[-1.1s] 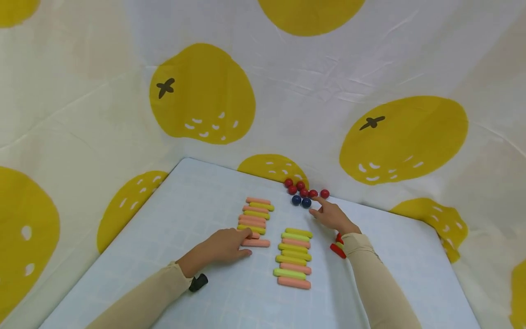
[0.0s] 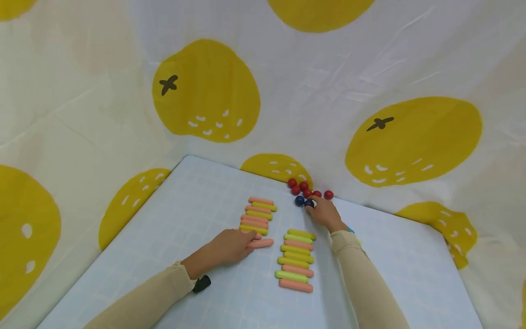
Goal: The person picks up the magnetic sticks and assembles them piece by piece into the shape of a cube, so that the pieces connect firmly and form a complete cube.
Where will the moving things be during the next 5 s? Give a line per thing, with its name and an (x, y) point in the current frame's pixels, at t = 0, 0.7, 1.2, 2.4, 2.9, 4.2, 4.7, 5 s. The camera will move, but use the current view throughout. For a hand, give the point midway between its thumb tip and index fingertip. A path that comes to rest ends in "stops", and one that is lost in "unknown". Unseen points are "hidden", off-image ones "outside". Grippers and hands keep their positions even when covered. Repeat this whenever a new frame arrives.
pink magnetic stick: (259, 244) (265, 227) (268, 230) (270, 262) (270, 271) (252, 299) stops
dark blue magnetic ball: (310, 203) (297, 204) (285, 214) (275, 237) (274, 244) (258, 269) stops
pink magnetic stick: (296, 285) (296, 285) (296, 285) (296, 285) (296, 285) (294, 285) (292, 279) (285, 280)
left hand: (252, 250) (259, 238) (264, 241) (272, 232) (276, 240) (260, 272) stops
right hand: (307, 203) (292, 205) (282, 214) (269, 237) (276, 246) (301, 297) (298, 290) (293, 293)

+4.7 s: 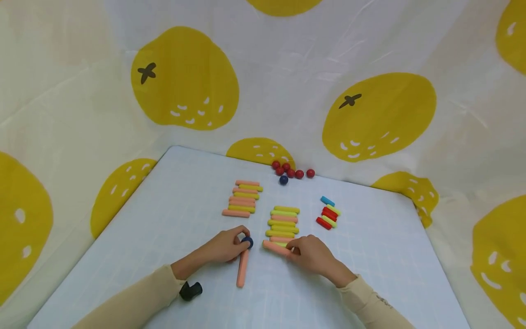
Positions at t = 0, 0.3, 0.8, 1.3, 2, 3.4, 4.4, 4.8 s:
pink magnetic stick: (279, 249) (273, 251) (268, 253) (265, 253) (266, 244) (263, 247) (264, 244) (264, 241)
dark blue magnetic ball: (284, 180) (284, 180) (284, 180) (284, 180) (284, 180) (283, 180) (282, 181) (284, 201)
right hand: (285, 257) (280, 260) (274, 261) (272, 261) (275, 250) (284, 181) (281, 182) (282, 203)

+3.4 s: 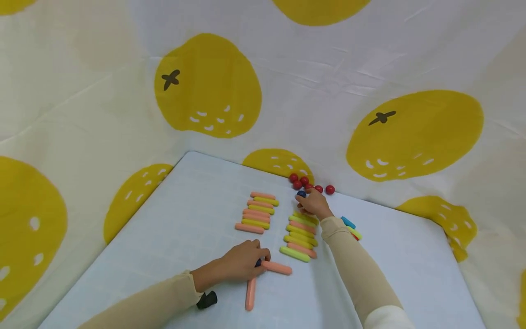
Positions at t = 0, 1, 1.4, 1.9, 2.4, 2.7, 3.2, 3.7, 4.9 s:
pink magnetic stick: (251, 292) (254, 291) (254, 288) (256, 286) (256, 288) (258, 299) (266, 326) outside (276, 319)
dark blue magnetic ball: (258, 262) (259, 261) (257, 258) (257, 257) (257, 258) (256, 266) (254, 290) (252, 316) (250, 313)
pink magnetic stick: (277, 268) (278, 264) (278, 261) (278, 260) (278, 261) (277, 267) (271, 281) (263, 288) (255, 286)
dark blue magnetic ball: (301, 195) (300, 196) (302, 218) (306, 250) (300, 260) (300, 263) (289, 269) (272, 266) (260, 257)
left hand: (267, 271) (267, 269) (267, 266) (266, 264) (265, 265) (266, 275) (269, 290) (271, 275) (265, 264)
right hand: (301, 195) (299, 197) (299, 220) (302, 252) (296, 263) (294, 267) (282, 274) (270, 271) (299, 265)

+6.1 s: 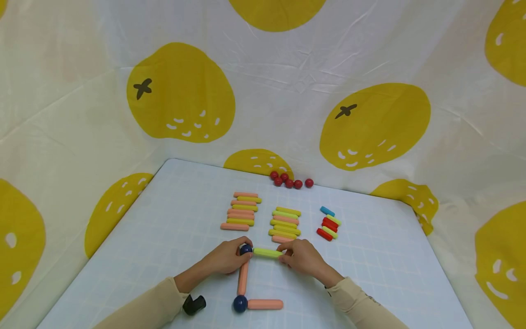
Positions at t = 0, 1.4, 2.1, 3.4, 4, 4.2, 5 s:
red magnetic ball: (309, 183) (309, 183) (309, 183) (308, 184) (309, 191) (304, 201) (287, 244)
right hand: (276, 260) (280, 247) (312, 189) (308, 188) (309, 193) (304, 203) (284, 246)

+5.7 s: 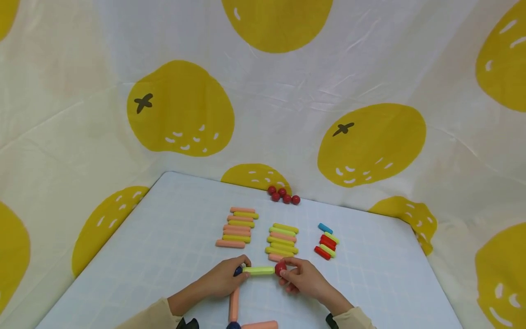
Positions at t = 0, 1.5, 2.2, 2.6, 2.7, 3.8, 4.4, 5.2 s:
pink magnetic stick: (234, 303) (225, 315) outside outside stops
dark blue magnetic ball: (238, 271) (219, 284) (211, 315) stops
lime green magnetic stick: (259, 271) (241, 278) (230, 298) (225, 301) (225, 301) (227, 295) (227, 295) (223, 296)
red magnetic ball: (280, 269) (262, 270) (250, 276) (249, 275) (247, 274) stops
pink magnetic stick: (277, 258) (282, 259) (283, 264) (284, 267) (283, 268) (263, 282) (261, 284) (260, 287)
left hand: (250, 276) (223, 292) (243, 283) (253, 284) (252, 282) (250, 276) (251, 277) (250, 283)
right hand: (277, 272) (286, 267) (287, 269) (288, 273) (286, 276) (270, 297) (268, 299) (267, 314)

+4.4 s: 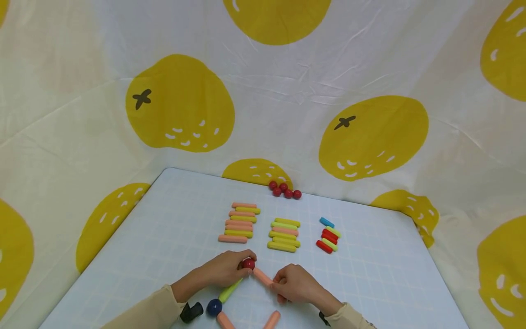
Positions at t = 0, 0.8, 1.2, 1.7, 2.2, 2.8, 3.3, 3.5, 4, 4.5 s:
pink magnetic stick: (270, 323) (268, 325) (269, 326) (266, 326) (271, 306) (274, 283) stops
dark blue magnetic ball: hidden hidden hidden hidden outside (278, 309) stops
pink magnetic stick: (226, 322) (224, 322) (222, 323) (222, 324) (244, 326) (253, 311) stops
dark blue magnetic ball: (215, 308) (213, 308) (211, 311) (210, 313) (217, 320) (226, 313) stops
red magnetic ball: (248, 264) (247, 267) (239, 264) (237, 264) (231, 263) (233, 258) stops
pink magnetic stick: (265, 279) (263, 281) (257, 274) (256, 273) (251, 267) (253, 259) stops
left hand: (254, 272) (253, 278) (246, 273) (244, 274) (239, 270) (240, 263) stops
right hand: (271, 293) (271, 307) (271, 314) (267, 317) (269, 289) (273, 262) (301, 198) (300, 193) (298, 194) (297, 197)

